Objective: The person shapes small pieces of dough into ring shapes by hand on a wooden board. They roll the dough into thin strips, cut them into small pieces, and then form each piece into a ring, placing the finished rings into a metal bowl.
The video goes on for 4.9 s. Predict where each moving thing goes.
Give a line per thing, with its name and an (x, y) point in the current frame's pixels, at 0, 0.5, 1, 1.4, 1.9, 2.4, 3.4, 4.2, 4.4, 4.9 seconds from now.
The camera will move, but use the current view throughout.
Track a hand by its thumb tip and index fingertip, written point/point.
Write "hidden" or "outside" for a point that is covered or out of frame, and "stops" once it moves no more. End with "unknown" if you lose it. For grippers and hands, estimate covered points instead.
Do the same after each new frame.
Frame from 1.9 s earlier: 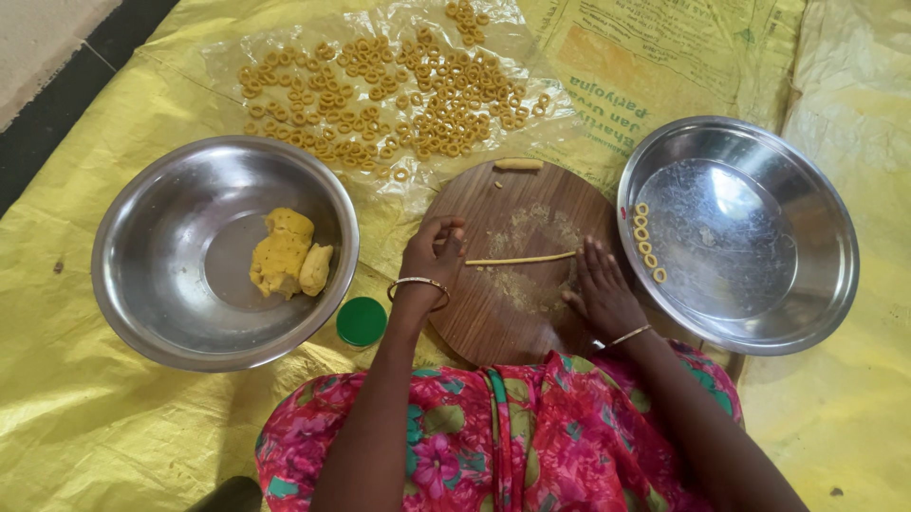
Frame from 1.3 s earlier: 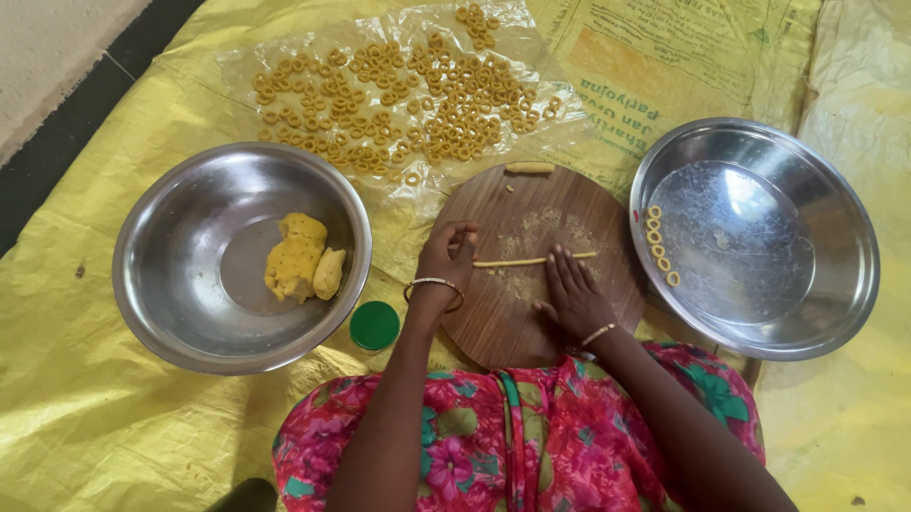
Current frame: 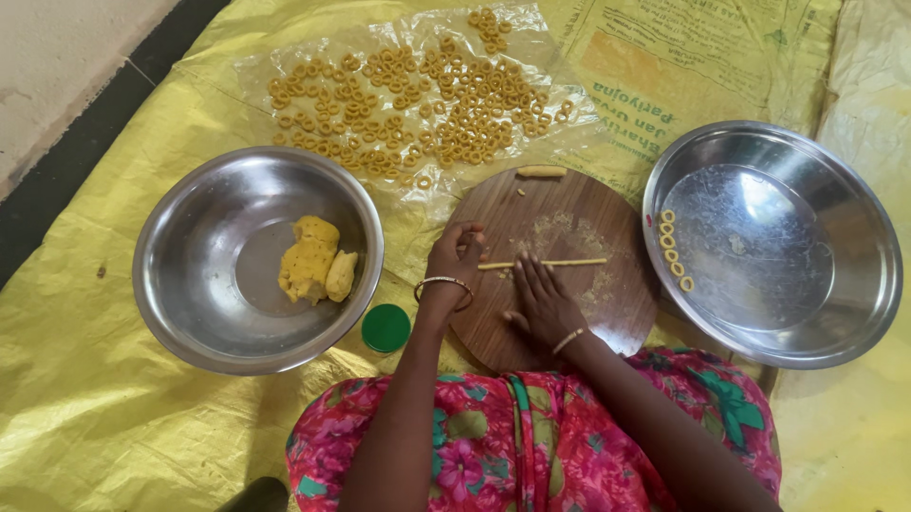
thin yellow dough strip: (542, 263) (542, 247) (547, 266) (547, 268) (545, 253) (549, 272) (536, 238) (539, 237) (539, 237) (546, 235)
left hand: (482, 238)/(481, 229) (477, 239)/(475, 228) (481, 234)/(477, 224) (479, 235)/(475, 224) (478, 237)/(474, 228) (463, 234)/(456, 219) (518, 272)/(525, 275) (534, 263)/(536, 257) (538, 259)/(538, 254) (543, 262)/(544, 260)
right hand: (504, 310)/(520, 261) (480, 274)/(501, 227) (472, 299)/(485, 252) (473, 312)/(483, 265) (465, 278)/(469, 242) (476, 284)/(475, 269) (537, 291)/(539, 282) (564, 272)/(558, 264) (562, 269)/(558, 263) (557, 268)/(555, 264)

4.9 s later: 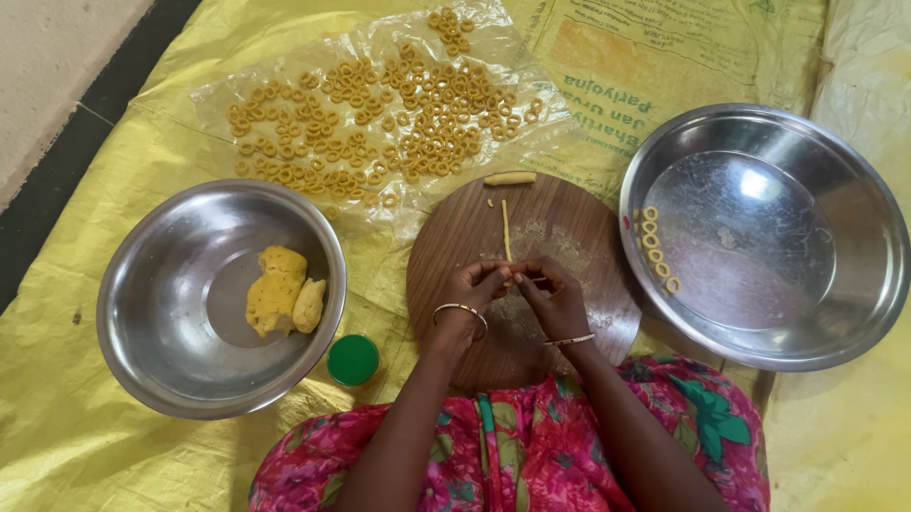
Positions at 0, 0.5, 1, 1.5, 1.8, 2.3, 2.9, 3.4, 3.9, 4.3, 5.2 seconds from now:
small yellow dough ring: hidden hidden hidden (497, 270) (508, 272) (511, 279) (510, 284) (508, 288) (483, 285) (478, 284) hidden
left hand: (504, 271)/(508, 267) (510, 282)/(501, 261) (487, 285)/(495, 269) (493, 263)/(490, 259) (504, 270)/(504, 264) (504, 275)/(503, 269) (501, 274)/(501, 267) (503, 279)/(502, 267) (478, 277)/(478, 277) (476, 264)/(475, 268) (493, 273)/(497, 267)
right hand: (517, 278)/(516, 273) (516, 282)/(508, 263) (515, 284)/(513, 275) (507, 282)/(507, 271) (517, 271)/(513, 268) (522, 273)/(518, 262) (520, 276)/(515, 262) (517, 277)/(511, 264) (512, 318)/(502, 306) (509, 307)/(507, 299) (519, 283)/(513, 276)

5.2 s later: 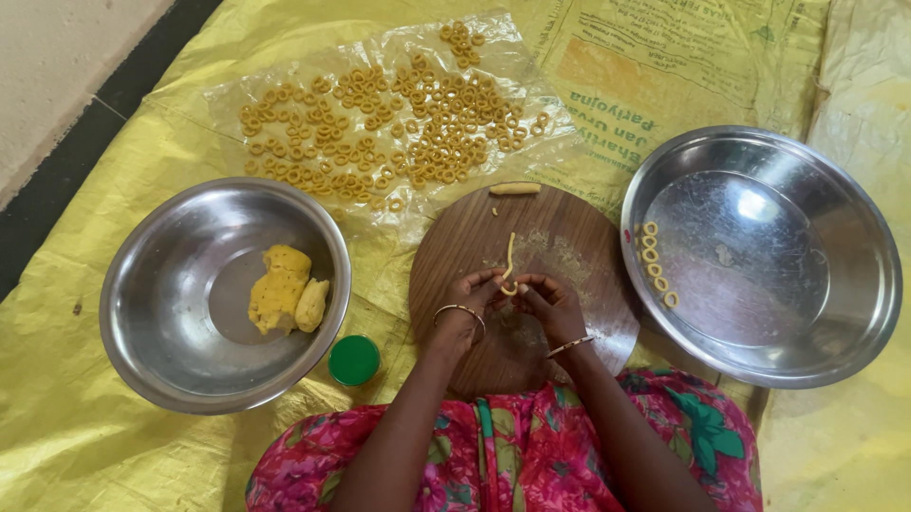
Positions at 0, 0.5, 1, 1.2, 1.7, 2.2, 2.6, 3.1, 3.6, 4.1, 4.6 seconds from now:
thin yellow dough strip: (510, 266) (516, 264) (515, 260) (517, 267) (560, 258) (570, 257) (570, 257) (570, 257) (570, 257) (570, 257) (561, 264)
small yellow dough ring: hidden hidden hidden hidden (496, 275) (508, 283) (515, 286) (516, 290) (514, 294) (512, 292) (503, 281)
right hand: (524, 289)/(519, 282) (520, 291)/(518, 286) (519, 296)/(512, 273) (515, 297)/(512, 277) (560, 269)/(563, 253) (517, 288)/(518, 279) (527, 283)/(528, 273) (528, 286)/(528, 271) (527, 288)/(524, 270) (527, 286)/(524, 271) (572, 275)/(566, 260)

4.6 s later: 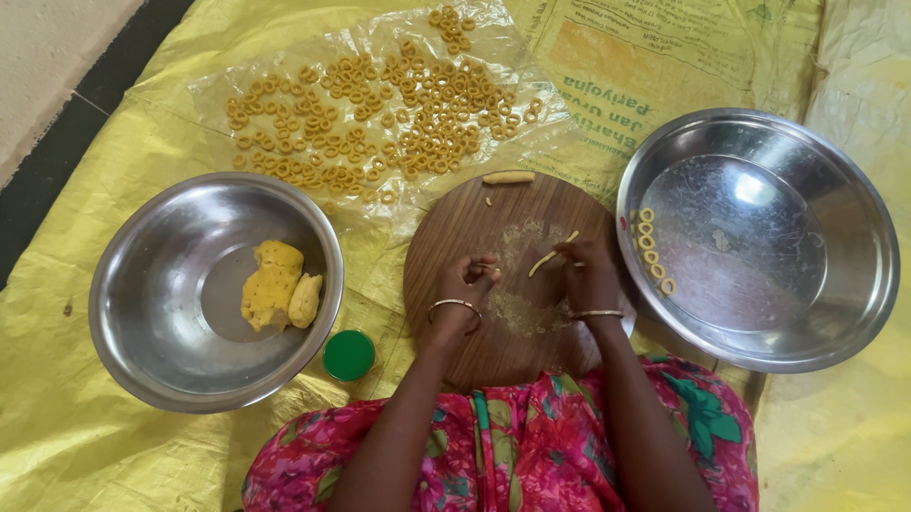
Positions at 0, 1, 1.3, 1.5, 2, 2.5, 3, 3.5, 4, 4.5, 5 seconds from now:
thin yellow dough strip: (554, 253) (524, 252) (516, 244) (523, 254) (524, 247) (527, 241) (533, 253) (530, 255) (528, 244) stops
left hand: (499, 275)/(493, 260) (476, 262)/(477, 254) (475, 257)/(478, 250) (475, 255)/(479, 246) (478, 256)/(481, 247) (481, 255)/(484, 246) stops
right hand: (564, 263)/(558, 248) (574, 278)/(558, 236) (566, 269)/(544, 225) (572, 289)/(556, 243) (574, 288)/(557, 236) (573, 282)/(562, 228) (573, 287)/(553, 238) (561, 296)/(550, 246) (547, 279)/(529, 236) (533, 284)/(520, 243) (527, 283)/(513, 238)

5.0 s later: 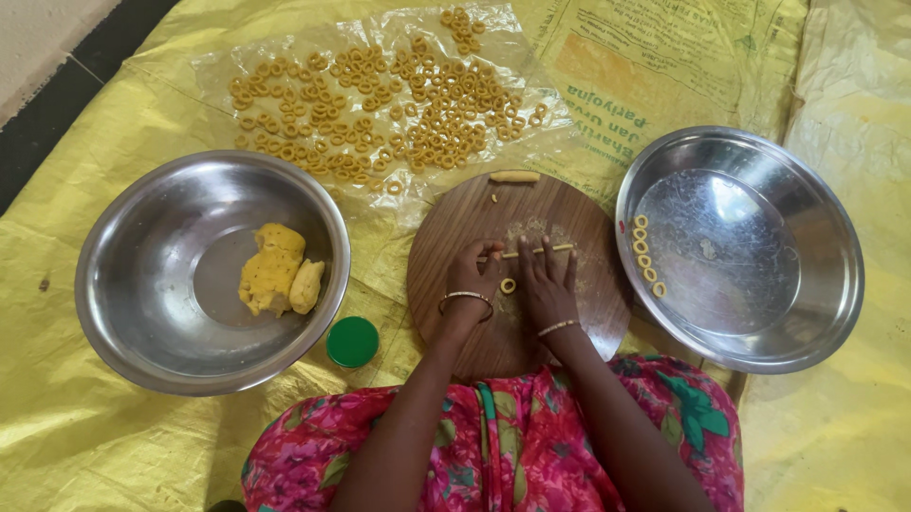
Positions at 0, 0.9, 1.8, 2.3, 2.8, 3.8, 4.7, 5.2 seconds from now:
thin yellow dough strip: (537, 250) (540, 260) (535, 250) (516, 249) (511, 266) (519, 272) hidden hidden
small yellow dough ring: hidden hidden hidden hidden hidden hidden (495, 266) (512, 279)
left hand: (498, 252)/(500, 245) (496, 252)/(498, 242) (495, 251)/(495, 244) (485, 251)/(498, 263) (507, 264)/(511, 255) (513, 275)/(510, 272) (494, 263)/(489, 258) (508, 272)/(505, 270)
right hand: (534, 286)/(525, 241) (538, 308)/(526, 256) (505, 279)/(500, 252) (518, 250)/(521, 243) (532, 280)/(528, 275) (531, 278)/(527, 271) (547, 275)/(547, 267) (525, 278)/(522, 266)

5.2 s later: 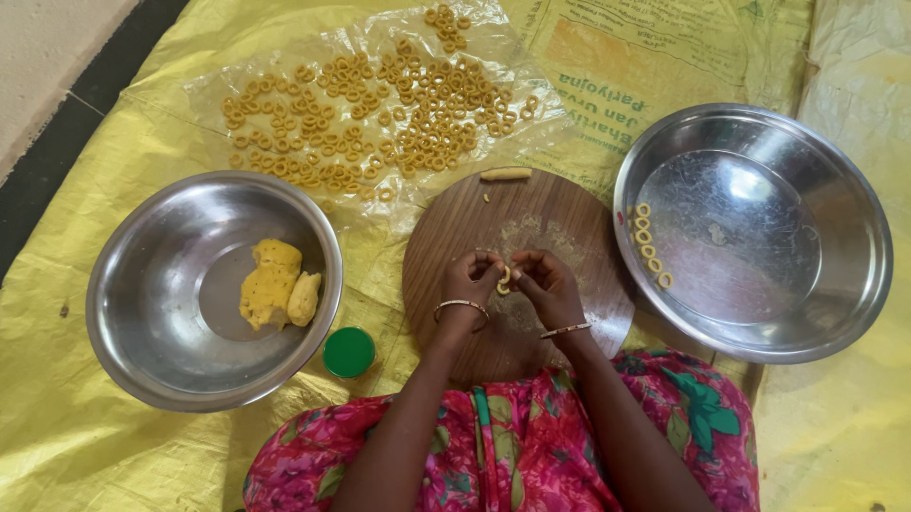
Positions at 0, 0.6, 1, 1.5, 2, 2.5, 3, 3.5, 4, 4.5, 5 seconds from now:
thin yellow dough strip: hidden hidden hidden hidden (531, 272) (520, 256) (520, 265) (513, 264) (506, 269) stops
small yellow dough ring: (505, 273) (509, 274) (507, 275) (508, 275) (488, 264) hidden hidden hidden hidden hidden hidden
left hand: (502, 266)/(499, 263) (501, 262)/(497, 260) (494, 259)/(495, 258) (501, 265)/(498, 260) (483, 258)/(482, 255) (497, 263)/(505, 265) (504, 275)/(505, 259) (493, 261)/(499, 252) (493, 257)/(495, 253) (499, 261)/(502, 260) (505, 267)/(501, 266)
right hand: (516, 271)/(514, 259) (519, 271)/(521, 256) (519, 270)/(520, 255) (519, 271)/(519, 254) (533, 275)/(533, 262) (534, 256)/(535, 248) (538, 265)/(536, 259) (531, 267)/(532, 262) (522, 269)/(519, 261) (516, 272)/(512, 262) (512, 273)/(510, 263)

